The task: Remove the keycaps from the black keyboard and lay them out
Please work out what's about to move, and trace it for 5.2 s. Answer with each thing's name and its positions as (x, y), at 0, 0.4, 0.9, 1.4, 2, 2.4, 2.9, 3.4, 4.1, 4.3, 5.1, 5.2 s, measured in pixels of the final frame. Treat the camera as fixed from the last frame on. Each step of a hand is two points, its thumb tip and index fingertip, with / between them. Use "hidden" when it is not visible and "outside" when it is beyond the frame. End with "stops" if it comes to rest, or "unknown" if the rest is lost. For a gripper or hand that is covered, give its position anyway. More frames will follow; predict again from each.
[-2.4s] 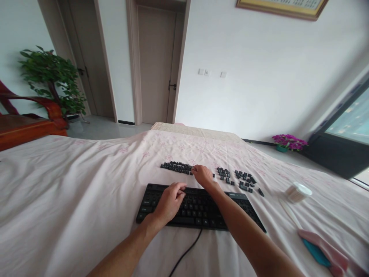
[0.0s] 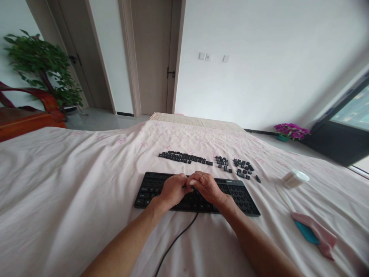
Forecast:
wire keycap puller: (196, 181) (196, 178) (197, 176) (193, 173) (198, 170) (201, 168) (206, 165) (201, 178) (200, 181) (200, 182) (210, 178) (210, 178)
small black keycap: hidden hidden (190, 178) (189, 175) (195, 163) stops
left hand: (191, 189)/(188, 187) (196, 184)/(194, 189) (190, 183)/(192, 177) (189, 177)/(183, 163) (188, 182)/(192, 176) (188, 182)/(193, 179) (189, 184)/(194, 181) (190, 184)/(195, 182) (194, 191)/(194, 188) (199, 188)/(194, 188) (197, 189)/(201, 180) (196, 190)/(201, 180)
right hand: (188, 180)/(187, 186) (194, 178)/(192, 187) (200, 173)/(191, 176) (189, 178)/(189, 180) (198, 162)/(197, 161) (196, 161)/(195, 161) (201, 157)/(195, 165) (197, 175)/(193, 183) (195, 181)/(192, 188) (194, 184)/(191, 188) (212, 170)/(203, 180) (214, 170)/(204, 176)

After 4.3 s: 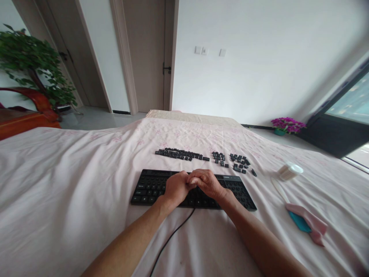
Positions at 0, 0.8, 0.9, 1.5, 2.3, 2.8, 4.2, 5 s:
wire keycap puller: (196, 177) (205, 173) (206, 173) (198, 168) (197, 173) (202, 161) (201, 174) (201, 177)
small black keycap: hidden (195, 176) (196, 177) (193, 169) (190, 173) (196, 164) (195, 160) (195, 160)
left hand: (195, 183)/(191, 183) (193, 185)/(197, 175) (192, 185)/(197, 175) (189, 174)/(187, 165) (188, 174)/(184, 162) (187, 175)/(187, 164) (191, 184)/(196, 177) (198, 186)/(197, 184)
right hand: (189, 179)/(187, 184) (207, 166)/(198, 175) (209, 165)/(200, 172) (195, 169)/(194, 172) (193, 175)/(193, 177) (199, 164)/(198, 163) (198, 173)/(196, 175) (195, 179)/(193, 181)

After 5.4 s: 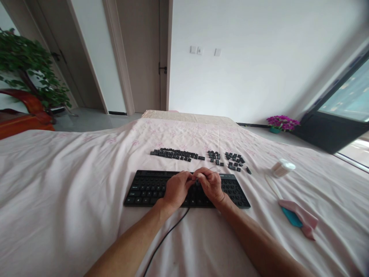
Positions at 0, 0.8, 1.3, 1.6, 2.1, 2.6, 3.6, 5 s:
wire keycap puller: (202, 175) (197, 176) (197, 176) (196, 174) (193, 172) (190, 172) (192, 175) hidden
small black keycap: (192, 178) (190, 177) (190, 176) (190, 176) (189, 173) (189, 175) (188, 175) (193, 160)
left hand: (194, 181)/(194, 181) (188, 183)/(194, 175) (188, 183)/(194, 174) (189, 183)/(193, 173) (188, 176)/(188, 169) (189, 177)/(188, 169) (188, 176)/(184, 165) (186, 178)/(190, 172)
right hand: (197, 172)/(194, 179) (195, 179)/(195, 181) (196, 181)/(192, 181) (195, 181)/(191, 179) (194, 177)/(188, 173) (192, 176)/(187, 172) (191, 177)/(185, 174) (195, 159)/(196, 159)

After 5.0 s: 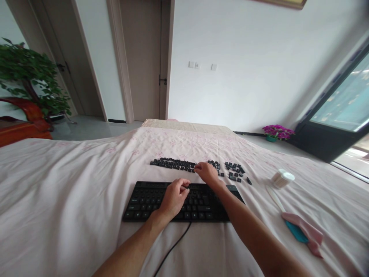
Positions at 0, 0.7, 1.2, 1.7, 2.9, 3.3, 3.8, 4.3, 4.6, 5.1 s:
wire keycap puller: hidden (200, 185) (198, 188) (199, 189) (199, 176) (204, 170) hidden hidden hidden (208, 181)
left hand: (187, 190)/(191, 183) (188, 192)/(193, 188) (190, 195)/(194, 194) (196, 198)/(195, 197) (192, 189)/(191, 178) (184, 182)/(182, 171) (134, 179)/(135, 174) (137, 184)/(139, 180) (137, 184)/(140, 180) (134, 185)/(139, 180)
right hand: (196, 169)/(196, 169) (197, 182)/(192, 184) (195, 188)/(192, 192) (193, 193)/(191, 196) (199, 180)/(193, 180) (201, 176)/(201, 177) (201, 172)/(201, 172) (211, 182)/(211, 189) (211, 183)/(211, 190) (207, 182)/(206, 185)

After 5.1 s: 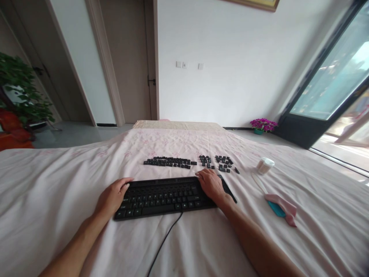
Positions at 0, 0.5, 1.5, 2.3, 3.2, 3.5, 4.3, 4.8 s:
wire keycap puller: (199, 174) (199, 174) (197, 181) (195, 182) hidden hidden hidden hidden
large black keycap: hidden hidden (196, 192) (192, 186) (195, 169) stops
left hand: (128, 185)/(133, 180) (149, 184)/(154, 179) (186, 193)/(188, 189) (186, 193)/(188, 189) (186, 193)/(188, 189) (186, 193)/(189, 189) (186, 196)/(190, 191) (149, 187)/(157, 186)
right hand: (198, 174)/(198, 177) (198, 170)/(194, 170) (197, 175)/(192, 183) (194, 187)/(191, 186) (197, 164)/(194, 164) (201, 172)/(201, 176) stops

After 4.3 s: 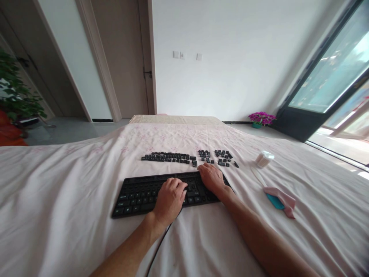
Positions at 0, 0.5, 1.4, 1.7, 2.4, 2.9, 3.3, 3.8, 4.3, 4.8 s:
wire keycap puller: hidden hidden (139, 178) (128, 184) (120, 188) (129, 182) (132, 176) (135, 170) (144, 169) (144, 166)
small black keycap: hidden hidden hidden hidden hidden hidden (117, 183) (128, 173) (134, 177) (141, 160)
left hand: (185, 192)/(189, 187) (147, 184)/(155, 182) (121, 187)/(129, 183) (120, 187)/(127, 184) (124, 197)/(122, 194) (126, 191)/(122, 196) (125, 189)/(127, 181) (123, 188)/(123, 183) (123, 186)/(126, 176) (122, 185)/(129, 177)
right hand: (200, 169)/(201, 172) (199, 169)/(199, 172) (131, 182)/(132, 177) (124, 189)/(124, 186) (114, 193)/(112, 193) (119, 189)/(119, 189) (124, 181)/(124, 180) (134, 173)/(129, 174) (139, 176)/(140, 174) (145, 161)/(146, 161)

